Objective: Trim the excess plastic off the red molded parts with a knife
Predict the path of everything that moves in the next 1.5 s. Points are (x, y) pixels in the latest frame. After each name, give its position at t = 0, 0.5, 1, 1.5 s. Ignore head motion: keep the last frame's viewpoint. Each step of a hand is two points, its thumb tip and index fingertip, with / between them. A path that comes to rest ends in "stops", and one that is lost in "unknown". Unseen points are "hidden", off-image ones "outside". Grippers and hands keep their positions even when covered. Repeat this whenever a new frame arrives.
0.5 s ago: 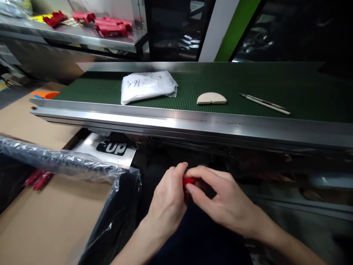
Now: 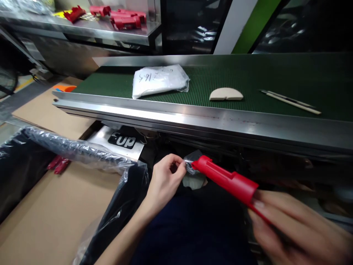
red molded plastic part: (204, 181) (210, 183) (195, 182) (184, 170)
small clear plastic bag: (191, 163) (193, 168) (181, 162) (166, 158)
left hand: (183, 163)/(184, 167) (187, 165)/(185, 167) (177, 172)/(183, 174) (173, 174)/(173, 173)

